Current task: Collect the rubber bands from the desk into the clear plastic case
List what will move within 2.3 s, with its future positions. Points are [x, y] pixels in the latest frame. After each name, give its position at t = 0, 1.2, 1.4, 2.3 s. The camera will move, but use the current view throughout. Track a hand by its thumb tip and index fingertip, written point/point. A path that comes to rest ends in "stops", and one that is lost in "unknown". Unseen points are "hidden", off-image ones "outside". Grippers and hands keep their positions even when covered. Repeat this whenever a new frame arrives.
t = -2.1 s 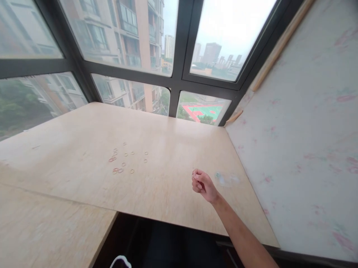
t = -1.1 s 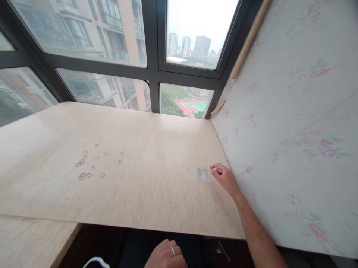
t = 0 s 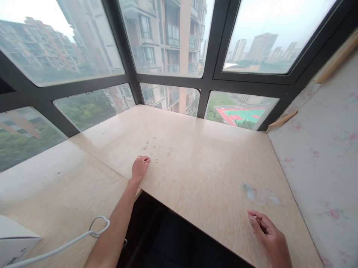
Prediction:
red rubber band: hidden [220, 171] [248, 180] [250, 185]
left hand: [149, 160]/[150, 159] [220, 168]/[215, 173] [239, 176]/[239, 180] [244, 183]/[247, 187]

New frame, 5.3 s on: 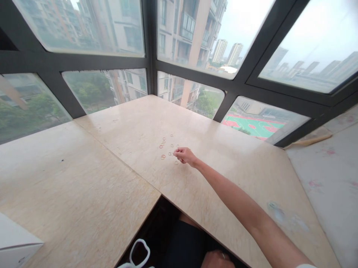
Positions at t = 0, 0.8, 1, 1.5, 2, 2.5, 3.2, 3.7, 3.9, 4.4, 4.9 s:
red rubber band: [174, 154] [317, 205] [322, 215] hidden hidden hidden hidden hidden hidden hidden hidden
red rubber band: [163, 156] [163, 156] [163, 156] [163, 156] [163, 156] hidden hidden [168, 153] [185, 155] [258, 184] [291, 207]
right hand: [173, 154]/[176, 156] [304, 203]/[298, 204] [309, 211]/[306, 214] [309, 221]/[302, 223] [293, 245]/[285, 241] [290, 245]/[283, 241] [284, 244]/[279, 239] [284, 243]/[279, 240] [286, 242]/[279, 240] stops

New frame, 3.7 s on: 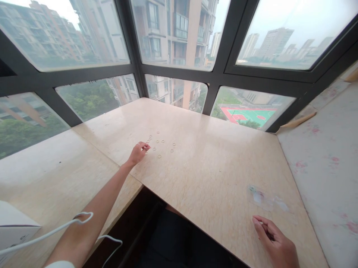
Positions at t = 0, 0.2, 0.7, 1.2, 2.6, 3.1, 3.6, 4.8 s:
red rubber band: [150, 148] [163, 148] [230, 168] [267, 189] hidden hidden hidden hidden
red rubber band: [147, 142] [147, 142] [147, 142] [147, 142] [147, 142] [153, 144] [160, 145] [275, 190]
left hand: [150, 147]/[150, 149] [163, 145]/[163, 148] [232, 167]/[231, 167] [266, 188]/[270, 186] unknown
right hand: [255, 222]/[255, 221] [254, 220]/[253, 220] [257, 219]/[251, 218] [258, 220]/[251, 218] [149, 147]/[148, 144] [147, 146]/[147, 147] [158, 146]/[161, 146] [276, 191]/[275, 191]

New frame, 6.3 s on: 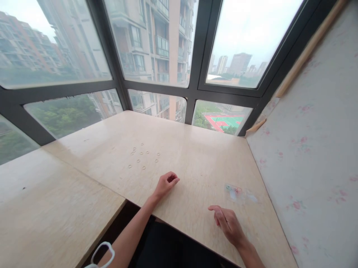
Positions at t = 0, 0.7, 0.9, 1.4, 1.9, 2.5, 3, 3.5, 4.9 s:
yellow rubber band: [138, 161] [138, 161] [138, 161] [138, 161] [177, 163] [233, 187] hidden hidden hidden
yellow rubber band: [157, 160] [157, 160] [157, 160] [157, 160] [157, 160] [157, 160] [157, 160] [157, 160] [187, 167]
left hand: [178, 179]/[177, 181] [135, 161]/[139, 160] [135, 163]/[138, 164] [138, 162]/[137, 163] [179, 161]/[176, 163] [231, 187]/[233, 189] [209, 179]/[209, 184] [186, 189]/[189, 190] [184, 191]/[185, 192]
right hand: [217, 209]/[208, 211] [215, 213]/[207, 213] [214, 213]/[206, 214] [210, 212]/[206, 216] [208, 209]/[209, 218] [209, 206]/[210, 214] [210, 206]/[212, 217] [201, 196]/[197, 200] [186, 168]/[188, 170]

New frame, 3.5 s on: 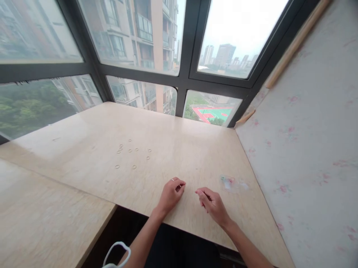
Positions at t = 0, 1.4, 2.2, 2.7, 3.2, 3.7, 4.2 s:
yellow rubber band: [148, 158] [183, 162] [229, 181] hidden hidden hidden hidden
yellow rubber band: [149, 150] [149, 150] [149, 150] [149, 150] [149, 150] [149, 150] [159, 151]
left hand: [183, 185]/[186, 185] [180, 188]/[182, 188] [183, 185]/[183, 187] [183, 185]/[183, 187] [154, 155]/[154, 154] [149, 150]/[150, 153] [157, 152]/[158, 154]
right hand: [200, 191]/[195, 195] [182, 164]/[184, 166] [230, 183]/[231, 183] [230, 193]/[229, 193] [218, 204]/[216, 204] [215, 206]/[213, 205] [216, 205]/[213, 205]

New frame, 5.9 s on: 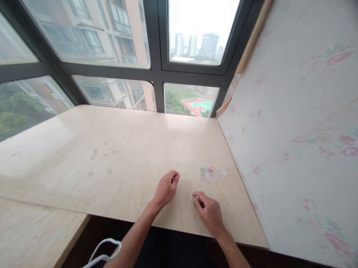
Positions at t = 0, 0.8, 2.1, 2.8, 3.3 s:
yellow rubber band: [106, 144] [106, 144] [120, 151] [191, 167] [206, 171]
left hand: [178, 176]/[179, 180] [143, 189]/[149, 187] [139, 184]/[145, 182] stops
right hand: [196, 197]/[192, 197] [118, 157]/[116, 157] [120, 151]/[120, 152] [190, 167]/[192, 169] [208, 171]/[208, 174]

